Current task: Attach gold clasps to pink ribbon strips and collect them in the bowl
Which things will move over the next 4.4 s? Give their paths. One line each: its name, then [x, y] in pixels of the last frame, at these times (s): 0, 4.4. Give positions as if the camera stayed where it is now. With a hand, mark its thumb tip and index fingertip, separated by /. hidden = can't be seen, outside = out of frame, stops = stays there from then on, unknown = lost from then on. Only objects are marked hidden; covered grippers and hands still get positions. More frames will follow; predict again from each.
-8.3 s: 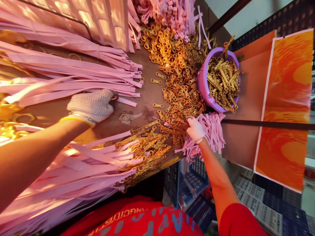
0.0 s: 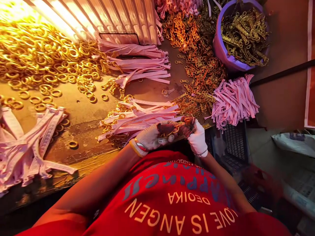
pink ribbon strip: [178, 127] [160, 121]
right hand: [180, 127]/[183, 121] [167, 125]/[165, 121]

